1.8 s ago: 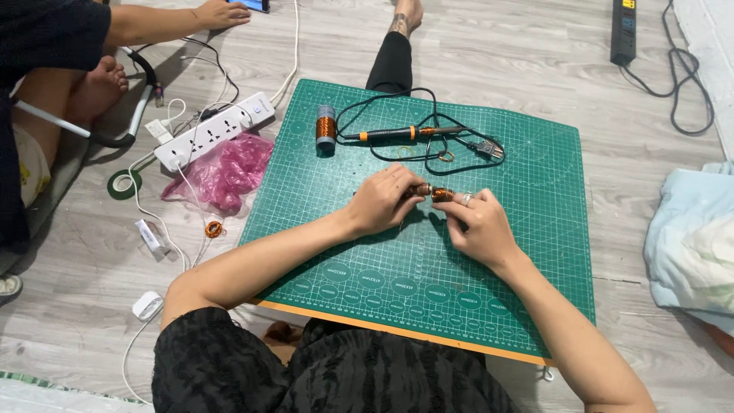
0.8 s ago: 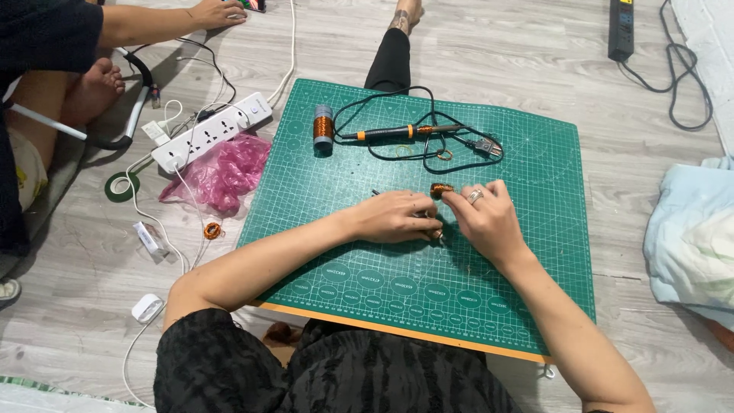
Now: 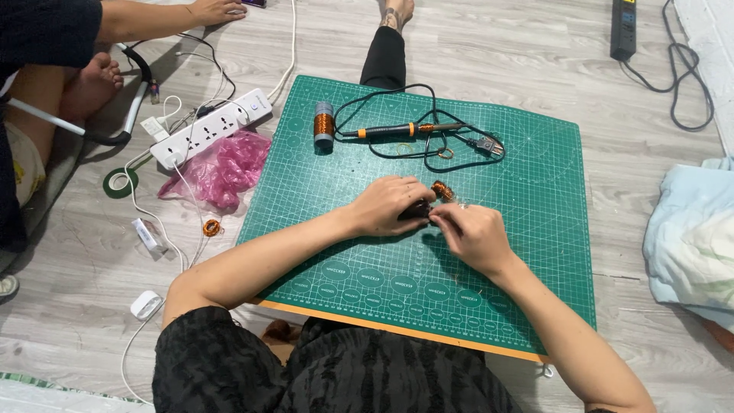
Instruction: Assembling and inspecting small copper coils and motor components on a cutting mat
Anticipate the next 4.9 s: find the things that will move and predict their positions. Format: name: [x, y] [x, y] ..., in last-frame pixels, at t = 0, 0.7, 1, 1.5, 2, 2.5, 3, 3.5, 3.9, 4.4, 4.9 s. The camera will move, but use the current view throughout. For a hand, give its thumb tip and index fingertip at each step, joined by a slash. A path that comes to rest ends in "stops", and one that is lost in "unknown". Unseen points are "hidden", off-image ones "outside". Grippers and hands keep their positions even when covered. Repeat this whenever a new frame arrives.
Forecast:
black and copper precision screwdriver: [413, 208] [414, 189] [416, 195] [416, 195] [416, 195] [414, 195] [413, 188] [419, 211] [425, 228] [420, 216] [417, 187]
left hand: [423, 221]/[431, 204] [425, 198]/[427, 184] [424, 200]/[425, 189] [423, 202]/[424, 190] [426, 204]/[425, 189] [426, 204]/[424, 187] [423, 194]/[421, 183] [429, 217]/[436, 204] [433, 237]/[438, 223] [432, 225]/[442, 196] [427, 197]/[424, 185]
right hand: [436, 214]/[434, 213] [444, 209]/[433, 207] [444, 214]/[433, 212] [444, 217]/[434, 213] [442, 218]/[434, 213] [442, 218]/[434, 213] [443, 214]/[436, 210] [461, 198]/[446, 196] [452, 195]/[448, 193] [439, 212]/[439, 210] [436, 212]/[430, 210]

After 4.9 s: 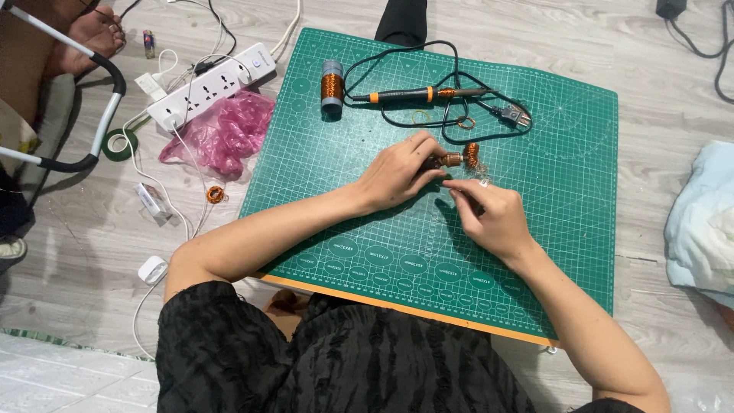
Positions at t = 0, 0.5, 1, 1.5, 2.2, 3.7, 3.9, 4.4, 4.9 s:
right hand: [453, 191]/[447, 187] [453, 195]/[447, 188] [457, 188]/[453, 180] [456, 191]/[465, 176] [422, 403]/[399, 399] outside/[408, 381] [491, 407]/[445, 380] [497, 401]/[456, 380] [487, 408]/[445, 378]

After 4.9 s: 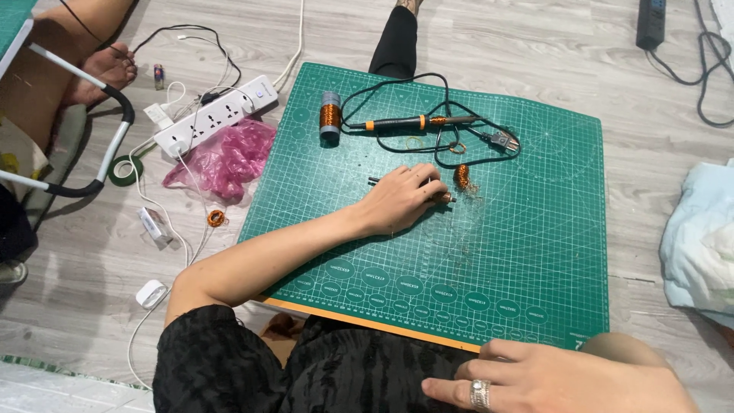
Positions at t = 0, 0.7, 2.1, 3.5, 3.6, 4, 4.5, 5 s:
left hand: [442, 203]/[442, 191] [441, 205]/[443, 192] [443, 204]/[443, 193] [441, 204]/[443, 190] [441, 203]/[443, 190] [441, 203]/[442, 191] [438, 206]/[440, 192] [426, 203]/[430, 197]
right hand: outside/[442, 398] outside/[442, 405] outside/[452, 403] outside outside outside/[452, 403] [420, 291]/[419, 289] [429, 220]/[427, 221]

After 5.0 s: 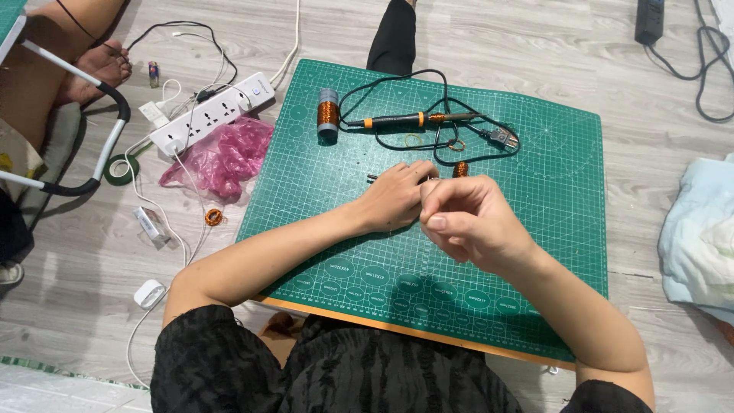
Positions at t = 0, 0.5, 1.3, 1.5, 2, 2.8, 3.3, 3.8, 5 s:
black and copper precision screwdriver: [411, 187] [417, 189] [417, 189] [417, 190] [417, 190] [407, 184] [419, 183] [429, 193] [388, 135]
small copper wire coil: [461, 171] [461, 171] [461, 171] [461, 171] [461, 171] [461, 171] [461, 171] [461, 171] [476, 183]
left hand: [425, 201]/[429, 195] [442, 202]/[442, 189] [438, 203]/[442, 189] [440, 202]/[441, 190] [433, 203]/[437, 193] [430, 207]/[434, 192] [436, 189]/[442, 180] [442, 197]/[454, 183] [394, 134]/[396, 121]
right hand: [428, 220]/[427, 221] outside outside outside [400, 273]/[396, 276] [406, 239]/[406, 240] [461, 207]/[455, 194] [445, 208]/[445, 199] [485, 191]/[479, 184]

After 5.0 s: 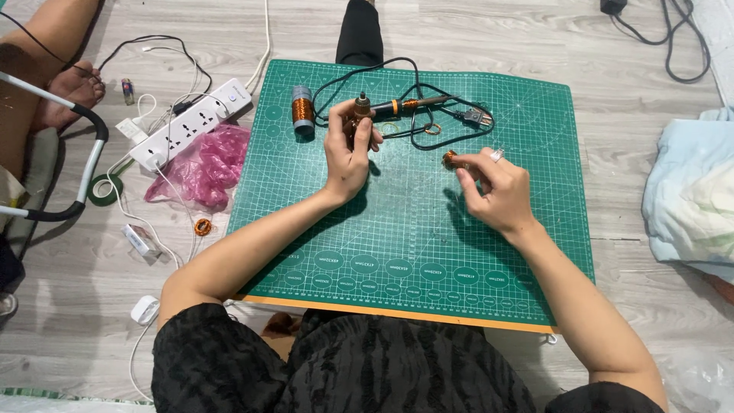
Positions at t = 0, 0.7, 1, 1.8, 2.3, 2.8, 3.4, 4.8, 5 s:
black and copper precision screwdriver: [359, 122] [384, 152] [396, 156] [378, 159] stops
small copper wire coil: [452, 161] [454, 158] [448, 155] [450, 153] [449, 152] [449, 151] [447, 150] [439, 153] [440, 152]
tangle of thin copper wire: hidden hidden hidden [446, 169] [442, 176] [458, 165] [458, 161] [433, 179] [436, 176]
left hand: [364, 120]/[365, 106] [399, 157]/[404, 134] [411, 162]/[414, 139] [423, 175]/[437, 155] [430, 181]/[438, 178] [416, 170]/[433, 172] [432, 185]/[434, 165] [426, 177]/[430, 174] [426, 184]/[427, 182]
right hand: [459, 166]/[453, 160] [468, 170]/[451, 182] [462, 174]/[459, 199] [458, 170]/[447, 163] [448, 177]/[442, 166] [464, 166]/[470, 164] [466, 160]/[471, 166] [420, 202]/[435, 200] [423, 194]/[444, 198]

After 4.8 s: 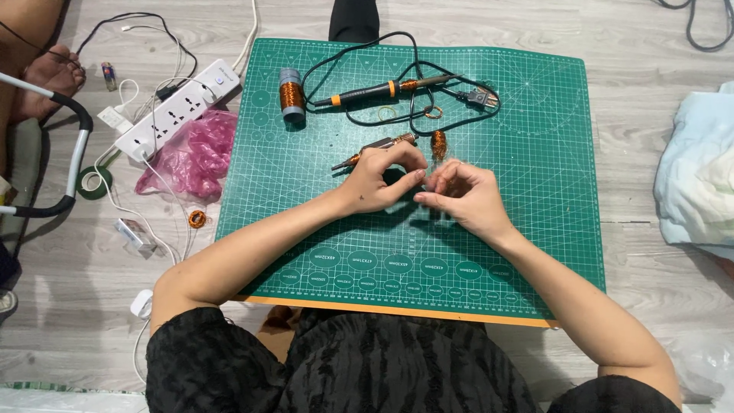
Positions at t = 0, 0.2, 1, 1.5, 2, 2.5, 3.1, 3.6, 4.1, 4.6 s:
small copper wire coil: [439, 143] [441, 142] [439, 141] [434, 147] [432, 144] [433, 146] [436, 146] [437, 151] [484, 167] hidden
tangle of thin copper wire: [432, 172] [436, 169] [441, 161] [439, 172] [428, 167] [425, 182] [401, 204] [412, 204] hidden hidden
left hand: [425, 171]/[429, 169] [425, 180]/[426, 178] [427, 186]/[433, 170] [426, 181]/[440, 179] [394, 166]/[434, 154] [423, 177]/[437, 151] [426, 184]/[435, 165] [426, 184]/[435, 180] [414, 156]/[419, 158] [424, 159]/[415, 129]
right hand: [418, 197]/[435, 195] [422, 188]/[445, 192] [469, 164]/[471, 163] [446, 171]/[446, 163] [457, 175]/[452, 173] [438, 174]/[436, 173] [437, 173]/[439, 170] [463, 160]/[440, 143] [492, 143]/[474, 142] [475, 175]/[456, 170]

